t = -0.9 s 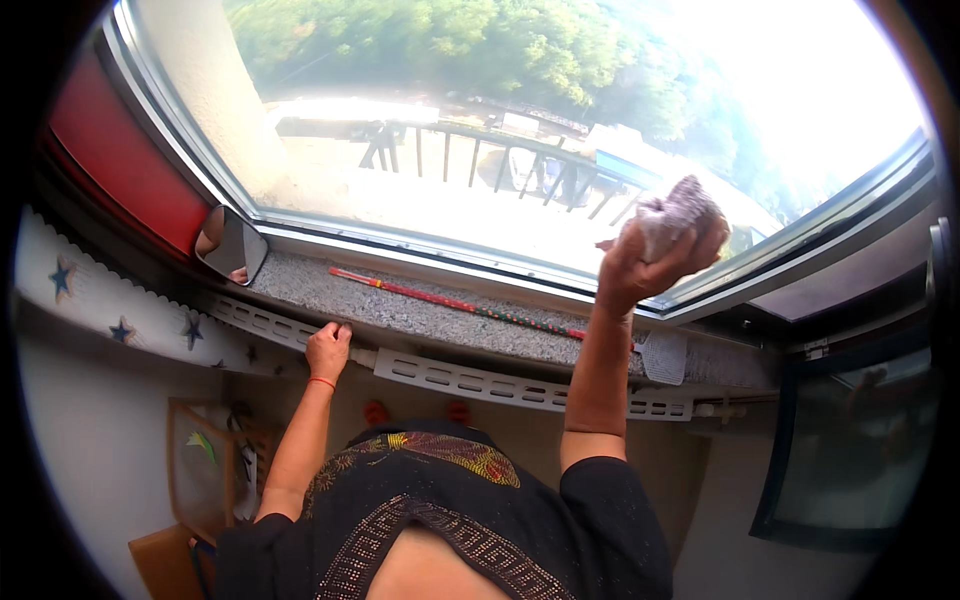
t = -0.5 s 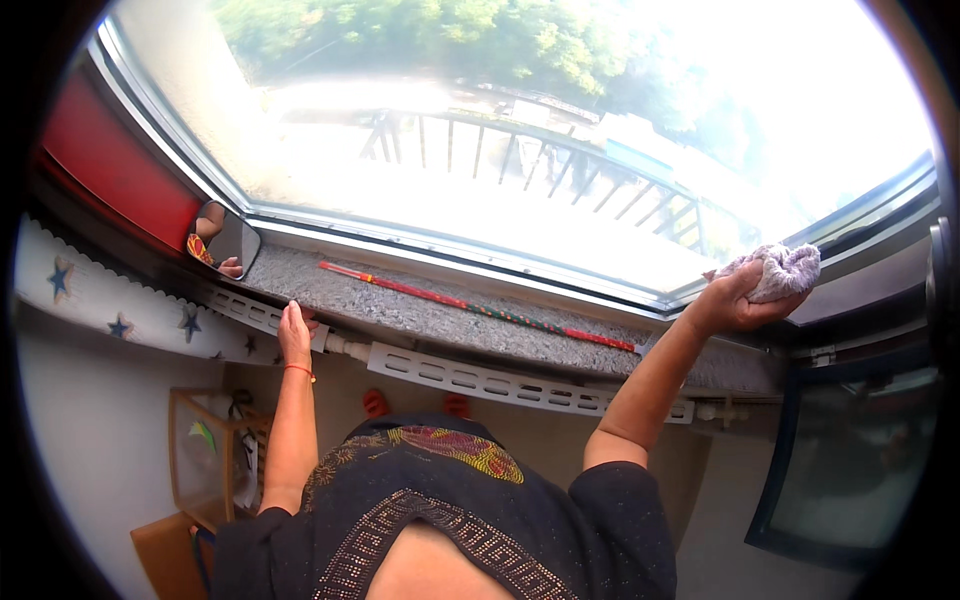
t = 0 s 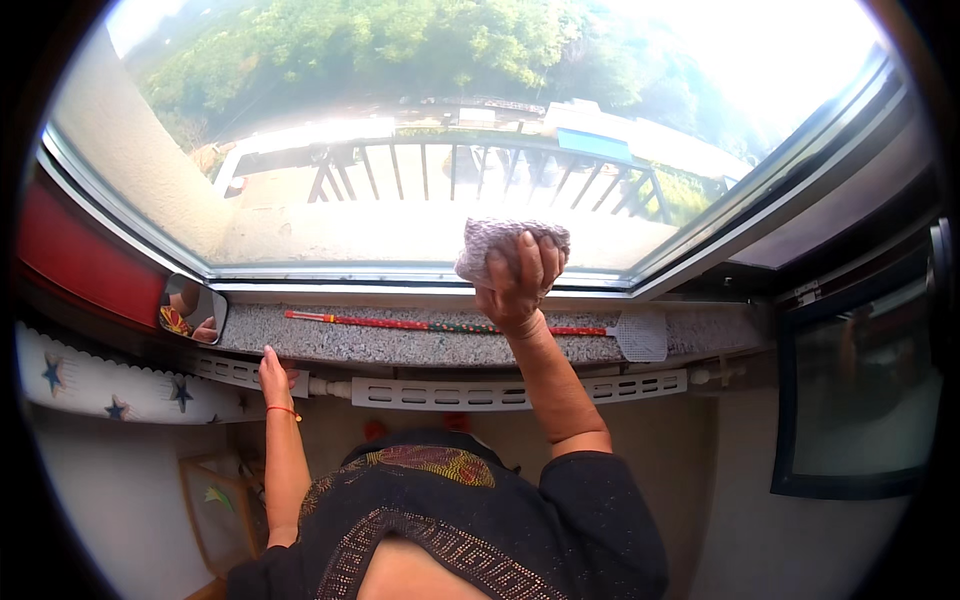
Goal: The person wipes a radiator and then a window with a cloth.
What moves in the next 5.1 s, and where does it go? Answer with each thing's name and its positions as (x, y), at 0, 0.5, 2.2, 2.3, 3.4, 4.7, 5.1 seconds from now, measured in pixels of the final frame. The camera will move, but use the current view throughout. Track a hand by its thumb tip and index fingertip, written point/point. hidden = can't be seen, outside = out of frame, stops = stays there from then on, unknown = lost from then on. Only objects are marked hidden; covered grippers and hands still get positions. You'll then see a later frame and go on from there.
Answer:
pale lilac cleaning cloth: (511, 247) (645, 269) outside outside (233, 31) (277, 157) (373, 135)
left hand: (266, 348)/(280, 354) (268, 345)/(281, 363) (298, 354)/(313, 371) (298, 353)/(313, 367) (347, 6)/outside (332, 161)/(273, 128) (426, 148)/(364, 99)
right hand: (490, 264)/(500, 250) (653, 297)/(663, 265) outside outside (425, 431)/(405, 360) (482, 422)/(473, 398) (496, 431)/(490, 409)

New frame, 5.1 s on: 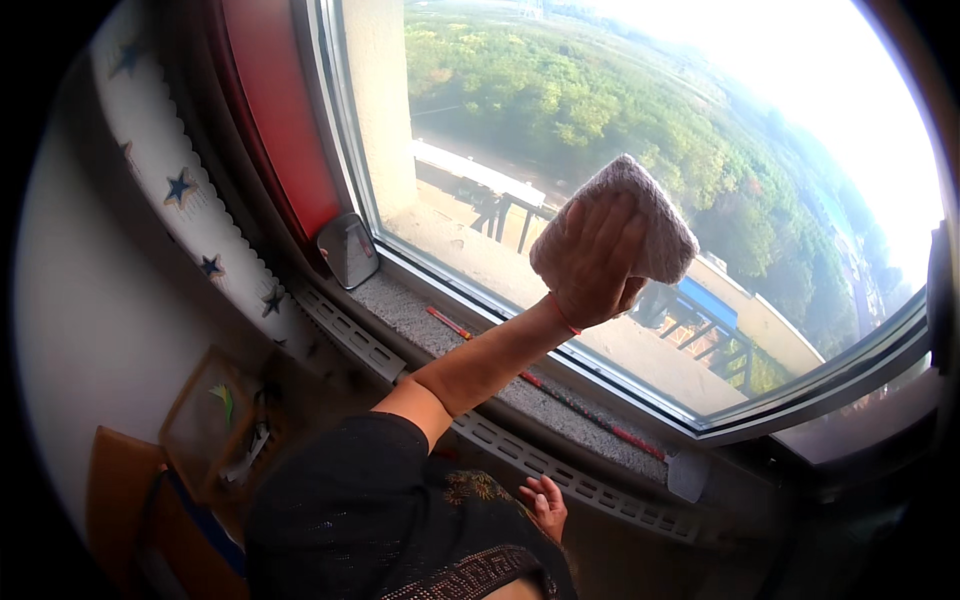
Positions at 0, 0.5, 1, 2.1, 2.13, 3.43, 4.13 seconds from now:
pale lilac cleaning cloth: (618, 229) (405, 197) (416, 253) (657, 373) (665, 382) (474, 249) (754, 348)
left hand: (644, 258)/(627, 204) (418, 186)/(375, 172) (416, 243)/(384, 240) (659, 389)/(683, 384) (668, 394)/(695, 394) (488, 272)/(503, 273) (753, 373)/(785, 376)
right hand: (538, 495)/(542, 476) (522, 472)/(522, 458) (463, 458)/(466, 441) (542, 518)/(549, 500) (546, 520)/(553, 502) (535, 506)/(541, 490) (565, 530)/(572, 515)

